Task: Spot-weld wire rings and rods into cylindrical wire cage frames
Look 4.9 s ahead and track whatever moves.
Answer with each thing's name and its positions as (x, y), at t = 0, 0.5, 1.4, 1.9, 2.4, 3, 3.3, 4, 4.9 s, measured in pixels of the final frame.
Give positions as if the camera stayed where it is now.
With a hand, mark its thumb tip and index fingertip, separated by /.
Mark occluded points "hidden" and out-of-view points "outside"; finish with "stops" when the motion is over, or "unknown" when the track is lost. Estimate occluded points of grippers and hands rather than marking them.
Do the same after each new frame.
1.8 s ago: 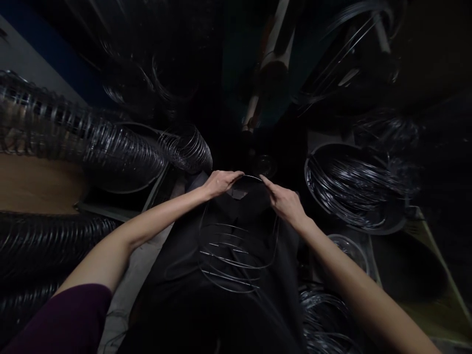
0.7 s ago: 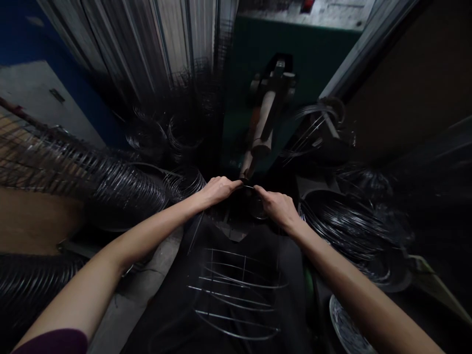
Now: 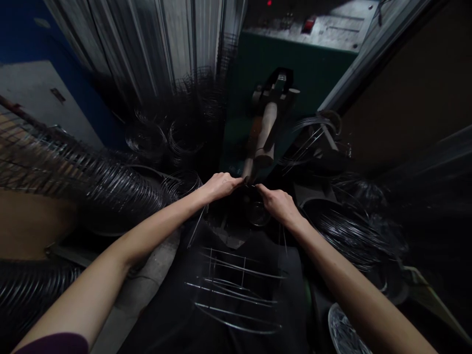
round wire basket frame with arched handle: (237, 282) (234, 277) (239, 285) (236, 252) (244, 228) (234, 212) (229, 206) (222, 201) (221, 200)
short metal pin: hidden hidden hidden hidden hidden (290, 250) (263, 202) (250, 195) (253, 194)
left hand: (237, 186)/(240, 184) (238, 185)/(238, 184) (237, 192)/(236, 191) (200, 239)/(208, 241) (215, 211)/(211, 222) (214, 198)/(209, 199) (204, 194)/(200, 196) (199, 187)/(197, 192) (199, 181)/(196, 186)
right hand: (262, 194)/(256, 186) (260, 192)/(256, 187) (271, 210)/(268, 217) (306, 225)/(294, 218) (347, 332)/(350, 332) (298, 251)/(295, 249) (263, 203)/(264, 207) (249, 195)/(253, 199) (255, 196)/(257, 200)

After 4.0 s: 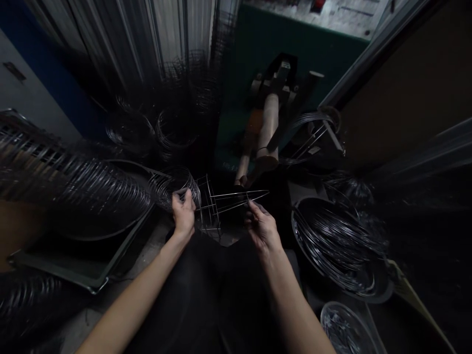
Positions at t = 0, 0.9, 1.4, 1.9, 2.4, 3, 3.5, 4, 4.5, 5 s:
round wire basket frame with arched handle: (215, 206) (215, 205) (209, 197) (221, 227) (229, 225) (221, 218) (222, 216) (217, 208) (213, 205) (213, 204)
short metal pin: (247, 199) (250, 198) (245, 186) hidden hidden hidden hidden hidden hidden hidden
short metal pin: hidden hidden hidden hidden hidden hidden (281, 237) (254, 202) (248, 197) (247, 195)
left hand: (190, 189)/(187, 194) (189, 182)/(187, 187) (189, 179)/(186, 183) (204, 239)/(203, 226) (196, 209)/(198, 220) (197, 213)/(195, 223) (197, 209)/(196, 222) (190, 201)/(192, 214) (189, 196)/(190, 209) (189, 192)/(190, 206)
right hand: (247, 200)/(251, 203) (253, 200)/(255, 205) (250, 218)/(248, 221) (242, 221)/(239, 222) (314, 298)/(311, 291) (339, 336)/(340, 331) (285, 241)/(286, 239) (256, 204)/(258, 207) (249, 200)/(254, 202) (246, 196)/(253, 200)

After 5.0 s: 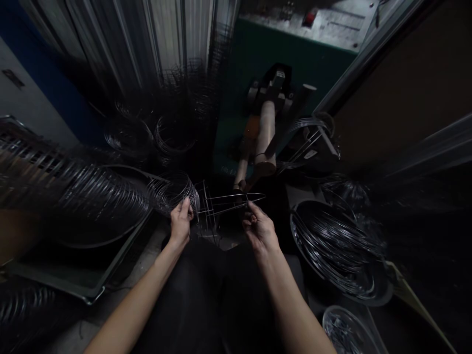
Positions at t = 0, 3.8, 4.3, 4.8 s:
right hand: (245, 200)/(252, 204) (290, 263)/(287, 254) (332, 262)/(337, 264) unknown

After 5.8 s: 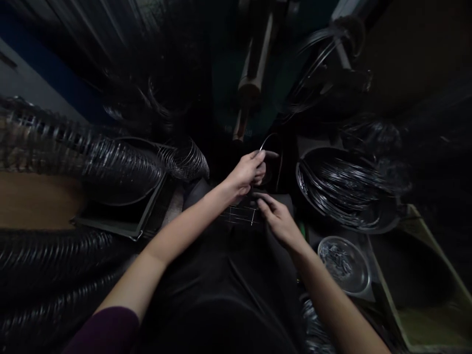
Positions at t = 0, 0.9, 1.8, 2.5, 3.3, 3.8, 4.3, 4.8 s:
round wire basket frame: (242, 213) (240, 199) (230, 152) (233, 148) (234, 153) stops
curved wire rod: (271, 138) (249, 159) (252, 160) (252, 156) (249, 150) (247, 147) stops
left hand: (265, 152)/(277, 158) (230, 201)/(233, 182) (230, 162)/(220, 141) (229, 154)/(220, 130) unknown
right hand: (258, 194)/(254, 195) (237, 165)/(240, 167) (234, 125)/(240, 127) (234, 117)/(243, 121) (317, 163)/(318, 164) unknown

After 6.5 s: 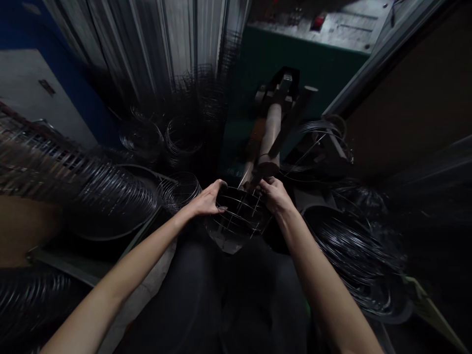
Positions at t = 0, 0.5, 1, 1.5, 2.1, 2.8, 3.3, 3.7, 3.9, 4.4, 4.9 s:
round wire basket frame: (240, 210) (240, 207) (239, 208) (239, 284) (235, 292) (250, 292) (245, 297) (239, 296) (238, 294) (235, 284) (232, 284)
curved wire rod: hidden hidden hidden hidden (251, 228) (249, 228) hidden hidden hidden (271, 251) (273, 262)
curved wire rod: (257, 204) (254, 202) (257, 205) (275, 217) (266, 246) (269, 237) (263, 234) (272, 248) (271, 257) (272, 253) (275, 263)
left hand: (227, 208)/(227, 189) (225, 204)/(226, 186) (224, 206)/(227, 187) (217, 299)/(232, 267) (277, 283)/(281, 272) (278, 254)/(278, 251) unknown
right hand: (254, 177)/(258, 176) (251, 177)/(256, 177) (255, 171)/(261, 171) (269, 239)/(269, 232) (265, 227)/(256, 215) (275, 230)/(266, 219) (275, 280)/(261, 273) (262, 278)/(252, 272) (257, 295)/(248, 278) (253, 307)/(243, 310) (257, 326)/(246, 327)

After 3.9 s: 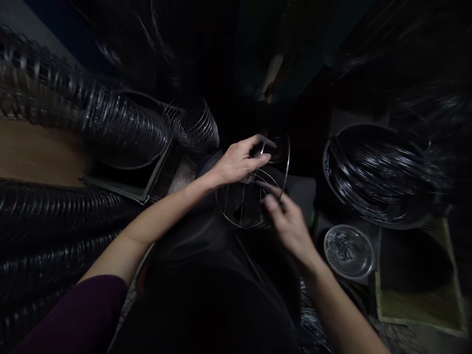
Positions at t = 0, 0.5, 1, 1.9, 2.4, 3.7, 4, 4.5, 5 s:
round wire basket frame: (247, 199) (245, 191) (242, 192) (249, 192) (246, 194) (267, 131) (265, 118) (264, 115) (264, 114)
curved wire rod: hidden (284, 163) (283, 173) hidden hidden hidden hidden hidden hidden
curved wire rod: (288, 162) (289, 163) (291, 173) (286, 152) (280, 157) hidden hidden hidden hidden
left hand: (273, 156)/(275, 150) (282, 142)/(280, 143) (274, 137)/(277, 134) (255, 159)/(262, 144) (232, 213)/(246, 212) (252, 140)/(259, 108) (252, 127)/(255, 101) (253, 115)/(257, 90) (253, 115)/(256, 89)
right hand: (267, 196)/(259, 186) (262, 205)/(252, 209) (263, 218)/(254, 219) (264, 194)/(259, 192) (253, 205)/(250, 206) (287, 70)/(294, 86) (285, 63)/(296, 75) (287, 55)/(298, 69) (285, 55)/(294, 70)

